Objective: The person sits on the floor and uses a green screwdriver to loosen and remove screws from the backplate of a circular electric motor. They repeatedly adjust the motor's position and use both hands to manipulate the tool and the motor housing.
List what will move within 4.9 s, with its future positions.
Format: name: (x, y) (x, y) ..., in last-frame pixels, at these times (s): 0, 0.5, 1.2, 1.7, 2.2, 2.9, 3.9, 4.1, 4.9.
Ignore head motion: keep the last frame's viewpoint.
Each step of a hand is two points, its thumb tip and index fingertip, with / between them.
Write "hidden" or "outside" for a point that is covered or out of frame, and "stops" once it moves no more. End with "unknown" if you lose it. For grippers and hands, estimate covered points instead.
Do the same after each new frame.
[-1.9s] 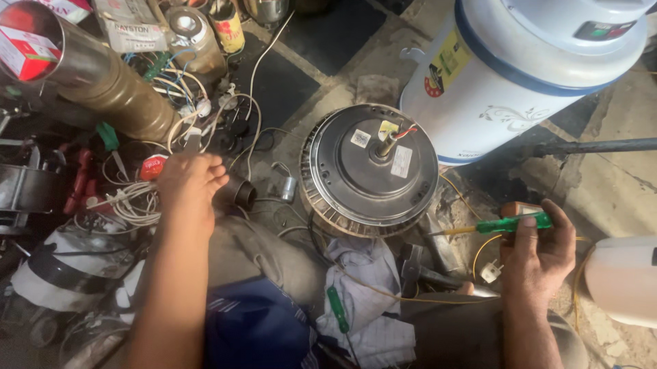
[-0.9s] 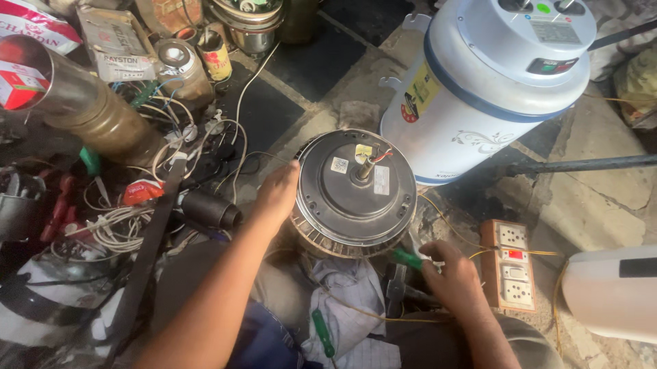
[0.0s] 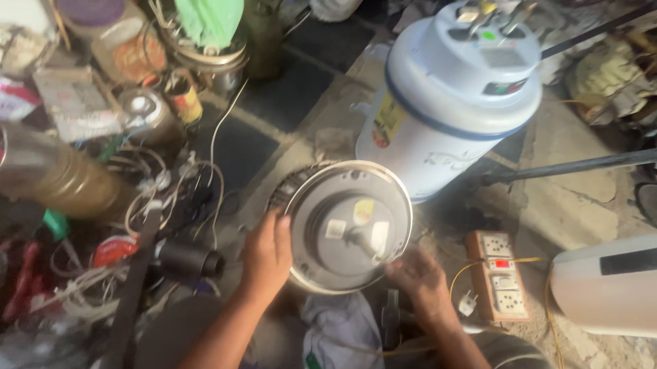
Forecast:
round dark grey fan motor: (347, 228) (350, 235) (360, 248) (373, 261) (369, 259) (356, 253) (355, 255) (347, 254) (339, 262)
left hand: (285, 220)/(286, 210) (281, 224)/(285, 212) (295, 238)/(273, 217) (291, 259)/(277, 234) (267, 264)/(268, 236) (258, 241)/(252, 231) (260, 217)/(251, 221) (243, 214)/(235, 215) (230, 232)/(222, 220)
right hand: (389, 269)/(392, 253) (394, 273)/(393, 255) (392, 274)/(380, 251) (409, 268)/(384, 256) (411, 261)/(383, 254) (406, 275)/(385, 254) (402, 274)/(381, 250) (404, 275)/(382, 250) (400, 300)/(380, 254)

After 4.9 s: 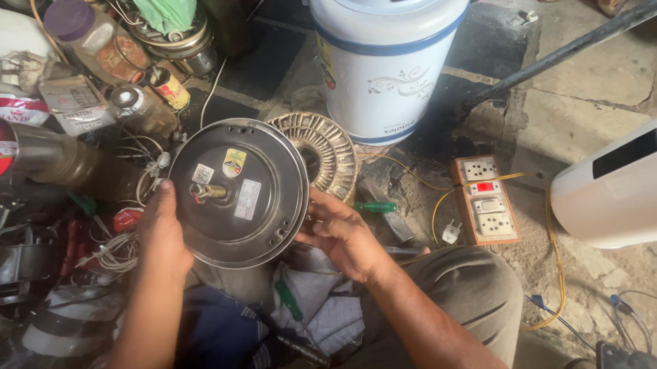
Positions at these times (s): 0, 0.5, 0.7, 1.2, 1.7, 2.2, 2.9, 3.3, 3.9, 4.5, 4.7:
round dark grey fan motor: (237, 193) (251, 200) (255, 198) (253, 196) (256, 197) (256, 195) (256, 195) (257, 193) (264, 184) stops
left hand: (162, 182)/(173, 177) (197, 192)/(211, 190) (200, 192)/(213, 189) (188, 191)/(197, 190) (196, 194)/(199, 195) (197, 196)/(197, 195) (197, 194)/(200, 195) (198, 193)/(202, 191) (211, 177)/(214, 178) stops
right hand: (321, 227)/(303, 188) (321, 225)/(304, 190) (321, 219)/(306, 187) (318, 210)/(310, 187) (314, 219)/(310, 194) (317, 213)/(310, 191) (315, 215)/(310, 190) (314, 213)/(311, 191) (313, 209)/(315, 184) (283, 309)/(290, 288) (282, 316)/(289, 294)

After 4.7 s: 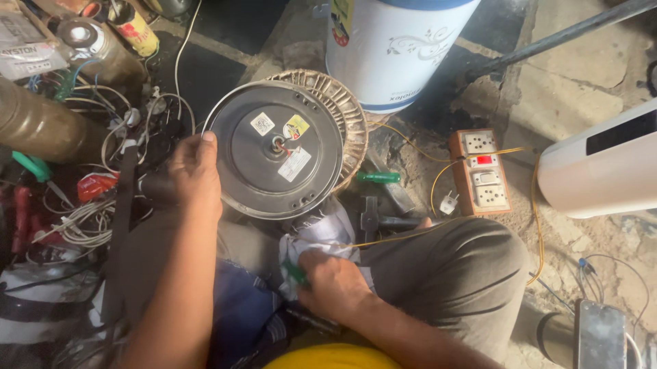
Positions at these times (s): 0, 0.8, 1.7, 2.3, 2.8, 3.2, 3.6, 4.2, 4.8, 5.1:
dark green-handled screwdriver: (296, 273) (328, 281) (343, 218) (355, 194) (321, 217) (339, 201) (347, 203) (353, 189) (339, 210) (353, 208)
left hand: (210, 136)/(212, 138) (214, 135)/(217, 139) (215, 137)/(216, 140) (215, 136)/(219, 138) (220, 137)/(224, 139) (218, 136)/(225, 141) (220, 137)/(226, 142) stops
right hand: (299, 293)/(305, 270) (319, 288)/(324, 272) (325, 215)/(332, 201) (334, 199)/(336, 189) (310, 218)/(312, 201) (325, 207)/(328, 194) (331, 207)/(332, 192) (336, 196)/(339, 188) (324, 212)/(328, 196) (334, 213)/(339, 197)

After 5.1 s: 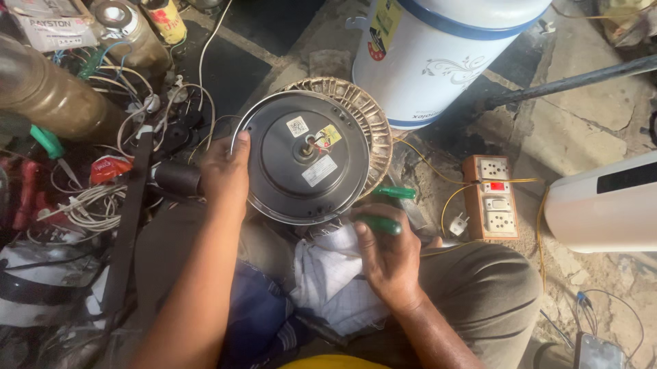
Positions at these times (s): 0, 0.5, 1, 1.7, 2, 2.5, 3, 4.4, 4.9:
dark green-handled screwdriver: (377, 222) (365, 246) (345, 252) (352, 225) (306, 241) (402, 237) (383, 232) (372, 207) (367, 212)
left hand: (245, 137)/(245, 141) (247, 149)/(244, 142) (247, 150)/(246, 144) (246, 145)/(246, 141) (248, 144)/(248, 139) (246, 139)/(249, 138) (252, 144)/(251, 135) stops
right hand: (358, 225)/(366, 210) (350, 237)/(358, 223) (334, 240)/(340, 225) (339, 224)/(346, 210) (319, 240)/(308, 224) (380, 233)/(389, 220) (362, 232)/(369, 217) (353, 209)/(356, 203) (345, 212)/(349, 204)

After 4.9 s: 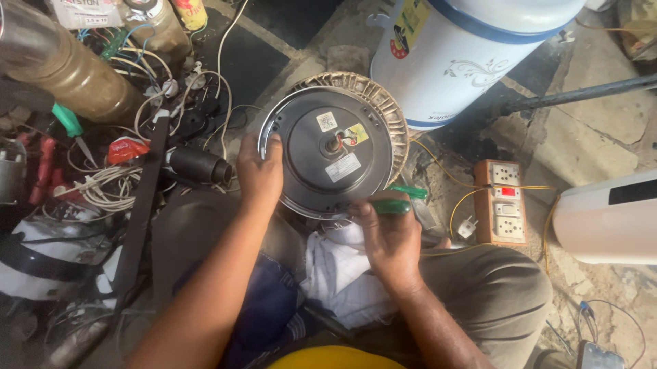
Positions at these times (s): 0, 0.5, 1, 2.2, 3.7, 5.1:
dark green-handled screwdriver: (385, 207) (369, 217) (424, 217) (383, 217) (401, 194) (382, 216)
right hand: (363, 205)/(367, 198) (351, 218)/(357, 204) (399, 214)/(404, 204) (365, 216)/(373, 202) (383, 194)/(383, 189) (363, 217)/(368, 203)

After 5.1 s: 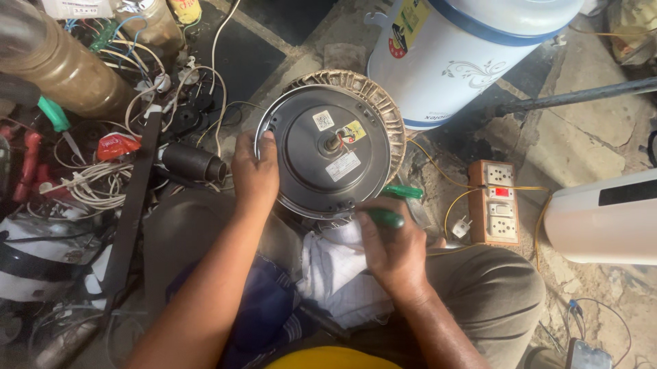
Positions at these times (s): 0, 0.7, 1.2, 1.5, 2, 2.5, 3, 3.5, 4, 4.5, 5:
dark green-handled screwdriver: (381, 216) (360, 216) (391, 207) (393, 211) (364, 213) (370, 212) (374, 210) (375, 212) (371, 217) (377, 212) (382, 210)
left hand: (268, 134)/(265, 133) (268, 133)/(262, 133) (268, 136)/(263, 135) (267, 136)/(262, 134) (271, 135)/(265, 134) (262, 130)/(265, 133) (165, 114)/(162, 108) (260, 191)/(261, 186) (273, 183)/(269, 175) (234, 158)/(224, 150) (291, 185)/(285, 173)
right hand: (362, 217)/(367, 204) (346, 214)/(349, 200) (373, 205)/(373, 199) (372, 209)/(376, 198) (352, 212)/(356, 200) (354, 212)/(359, 200) (355, 210)/(360, 197) (356, 211)/(361, 198) (357, 218)/(363, 207) (364, 213)/(370, 201) (363, 209)/(367, 199)

